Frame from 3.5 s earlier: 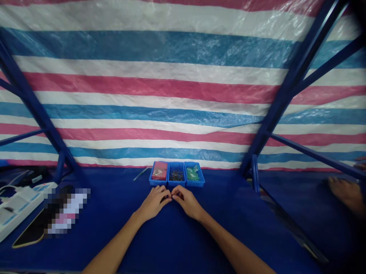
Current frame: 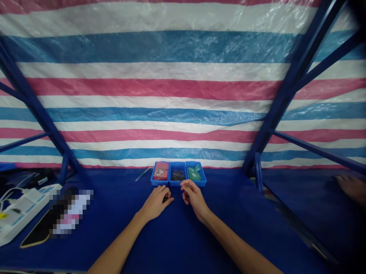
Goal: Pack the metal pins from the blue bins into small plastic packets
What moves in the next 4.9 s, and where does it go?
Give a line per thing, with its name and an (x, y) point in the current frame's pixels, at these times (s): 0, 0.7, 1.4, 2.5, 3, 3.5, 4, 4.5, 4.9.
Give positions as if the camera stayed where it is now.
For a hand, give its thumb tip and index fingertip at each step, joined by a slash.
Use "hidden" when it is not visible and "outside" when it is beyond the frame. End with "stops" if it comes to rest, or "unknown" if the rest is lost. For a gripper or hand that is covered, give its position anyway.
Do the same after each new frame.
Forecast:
right hand: (183, 185)/(182, 185) (184, 182)/(184, 174) (175, 200)/(163, 199) (178, 196)/(174, 198) (181, 189)/(179, 186) (181, 185)/(179, 183) (183, 182)/(181, 188) (182, 187)/(180, 186) (181, 186)/(180, 187)

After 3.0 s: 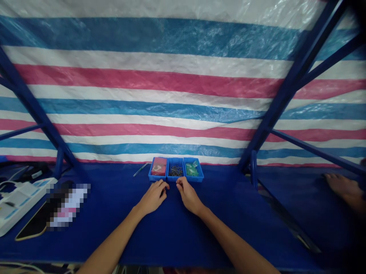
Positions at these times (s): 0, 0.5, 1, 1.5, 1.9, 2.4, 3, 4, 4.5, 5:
small metal pin: hidden (177, 181) (180, 179) (177, 179) (177, 180) (178, 180) (179, 178) (182, 175) hidden hidden
right hand: (179, 185)/(176, 182) (179, 181)/(177, 179) (181, 178)/(179, 183) (179, 183)/(177, 182) (178, 182)/(177, 183) (178, 180)/(180, 186) (179, 181)/(178, 182) (182, 176)/(182, 182) (180, 177)/(178, 175) (171, 193)/(168, 193)

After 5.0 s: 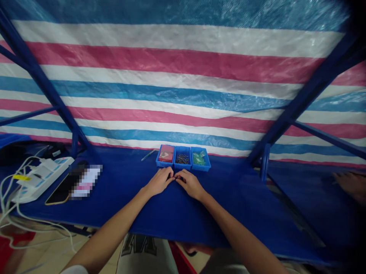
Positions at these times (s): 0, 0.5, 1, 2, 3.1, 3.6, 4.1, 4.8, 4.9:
small metal pin: hidden hidden hidden hidden (177, 177) (178, 173) (182, 170) (182, 169) (183, 167)
right hand: (177, 179)/(174, 179) (179, 178)/(178, 180) (178, 178)/(177, 181) (177, 178)/(177, 180) (182, 176)/(180, 178) (185, 171)/(179, 173) (184, 171)/(185, 172) (184, 169)/(181, 170) (183, 169)/(181, 170)

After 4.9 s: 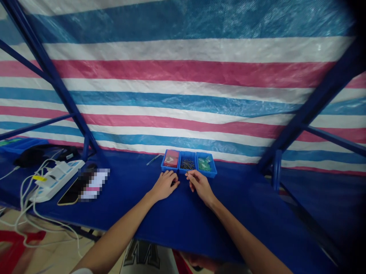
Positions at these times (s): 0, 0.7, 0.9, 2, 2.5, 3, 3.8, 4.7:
small metal pin: hidden hidden hidden hidden hidden (181, 182) (184, 175) (192, 169)
left hand: (179, 182)/(176, 183) (179, 182)/(176, 183) (179, 182)/(176, 183) (180, 185)/(177, 183) (182, 189)/(178, 183) (182, 189)/(178, 184) (179, 191)/(179, 182) (186, 186)/(185, 186)
right hand: (188, 175)/(186, 176) (191, 171)/(193, 181) (191, 171)/(193, 180) (186, 177)/(184, 176) (182, 186)/(177, 185) (184, 182)/(183, 184) (188, 179)/(185, 174) (194, 175)/(193, 170)

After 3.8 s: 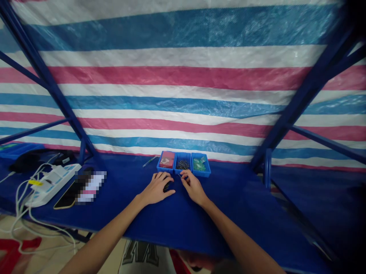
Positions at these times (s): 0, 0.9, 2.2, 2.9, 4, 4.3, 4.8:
small metal pin: (180, 175) (187, 169) (183, 172) (186, 171) (184, 176) (187, 170) (184, 171)
bunch of dark metal pins: (167, 187) (176, 182) (172, 182) stops
left hand: (175, 190)/(174, 182) (182, 185)/(181, 185) (178, 184)/(178, 180) stops
right hand: (183, 179)/(181, 174) (189, 175)/(188, 170) (188, 174)/(182, 171) (189, 170)/(186, 174) (185, 175)/(185, 176) (187, 171)/(189, 180) (185, 173)/(187, 177)

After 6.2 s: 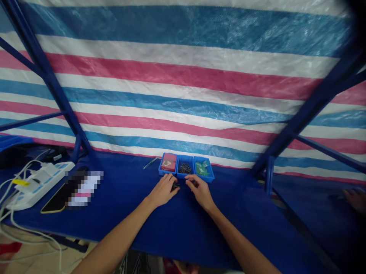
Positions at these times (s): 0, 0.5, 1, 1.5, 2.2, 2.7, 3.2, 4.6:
small metal pin: hidden hidden (183, 184) hidden hidden (190, 180) (192, 178) hidden
right hand: (186, 182)/(185, 178) (185, 186)/(183, 188) (187, 180)/(185, 183) (188, 181)/(191, 186) (192, 177)/(191, 172) (190, 178)/(190, 183) (194, 176)/(193, 182) (184, 187)/(182, 188)

